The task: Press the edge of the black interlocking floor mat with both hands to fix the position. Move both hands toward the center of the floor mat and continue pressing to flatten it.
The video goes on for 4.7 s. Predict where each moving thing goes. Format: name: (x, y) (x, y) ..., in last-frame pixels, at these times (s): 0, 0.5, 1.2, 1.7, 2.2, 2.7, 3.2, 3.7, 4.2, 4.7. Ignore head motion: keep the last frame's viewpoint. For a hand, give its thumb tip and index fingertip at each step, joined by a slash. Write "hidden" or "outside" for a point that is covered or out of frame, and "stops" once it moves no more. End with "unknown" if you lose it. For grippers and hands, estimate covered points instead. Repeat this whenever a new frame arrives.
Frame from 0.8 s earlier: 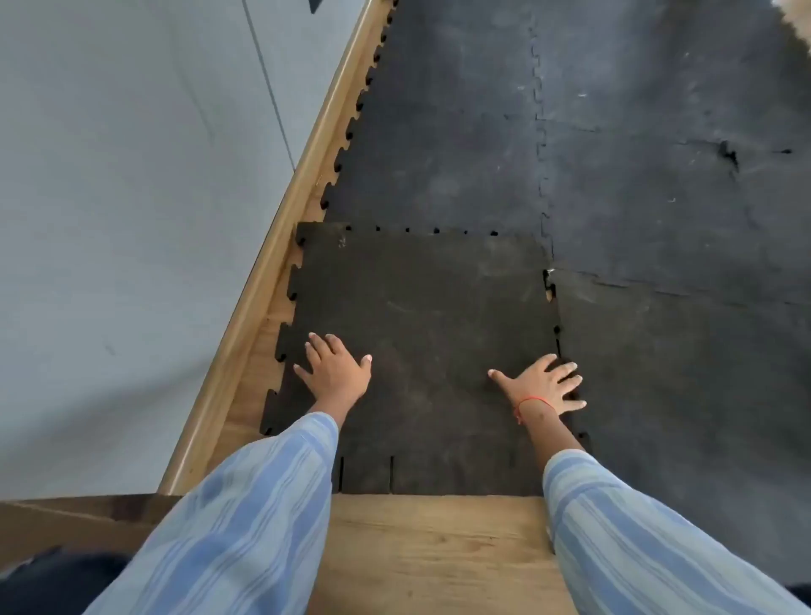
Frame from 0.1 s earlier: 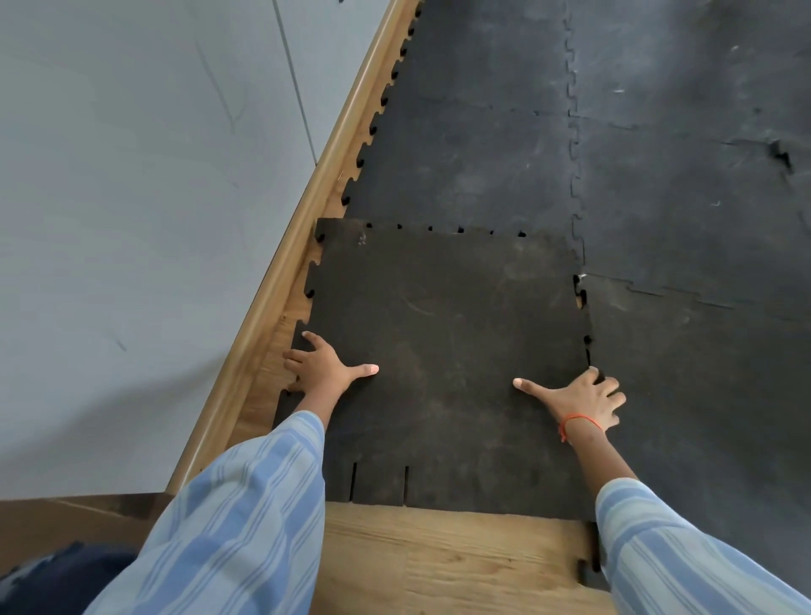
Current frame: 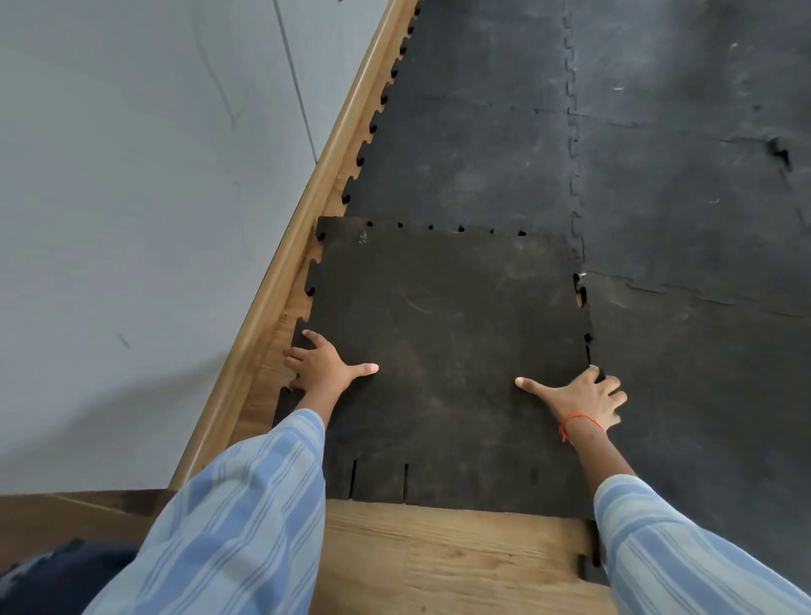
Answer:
black interlocking floor mat tile: (444, 356) (436, 376) (430, 385) (430, 381) (431, 381) (427, 382) (428, 381) (428, 383) (438, 365) (438, 365)
left hand: (374, 368)/(304, 329) (368, 381)/(299, 337) (360, 383)/(296, 337) (357, 383)/(296, 335) (357, 384)/(295, 335) (360, 384)/(296, 336) (363, 385)/(298, 338) (368, 386)/(310, 329) (450, 335)/(431, 264) (433, 321)/(422, 253)
right hand: (516, 380)/(592, 378) (514, 408)/(592, 406) (512, 409)/(585, 424) (492, 422)/(586, 421) (492, 449)/(579, 421) (500, 443)/(588, 427) (499, 441)/(588, 420) (485, 310)/(536, 298) (492, 310)/(537, 272) (437, 272)/(456, 257)

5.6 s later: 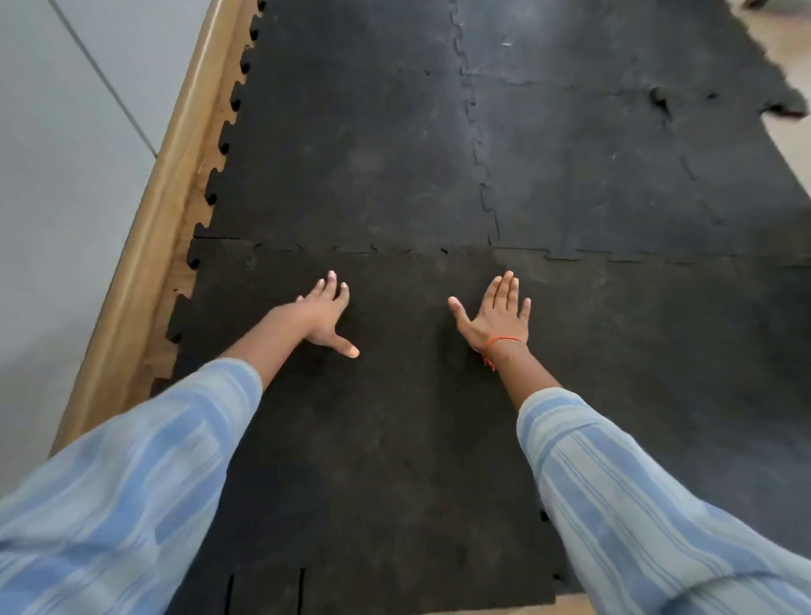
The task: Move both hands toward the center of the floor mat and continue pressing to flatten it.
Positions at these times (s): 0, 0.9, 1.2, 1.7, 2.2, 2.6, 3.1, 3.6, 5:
left hand: (351, 353)/(341, 279) (417, 446)/(410, 347) (417, 442)/(411, 344) (430, 482)/(423, 370) (431, 482)/(420, 385) (431, 485)/(418, 403) (441, 553)/(430, 441) (424, 535)/(428, 423) (425, 454)/(408, 393)
right hand: (452, 301)/(500, 279) (447, 367)/(501, 331) (448, 356)/(500, 316) (459, 417)/(509, 359) (474, 455)/(520, 412) (467, 485)/(523, 435) (494, 556)/(547, 522) (488, 486)/(519, 449) (458, 368)/(506, 348)

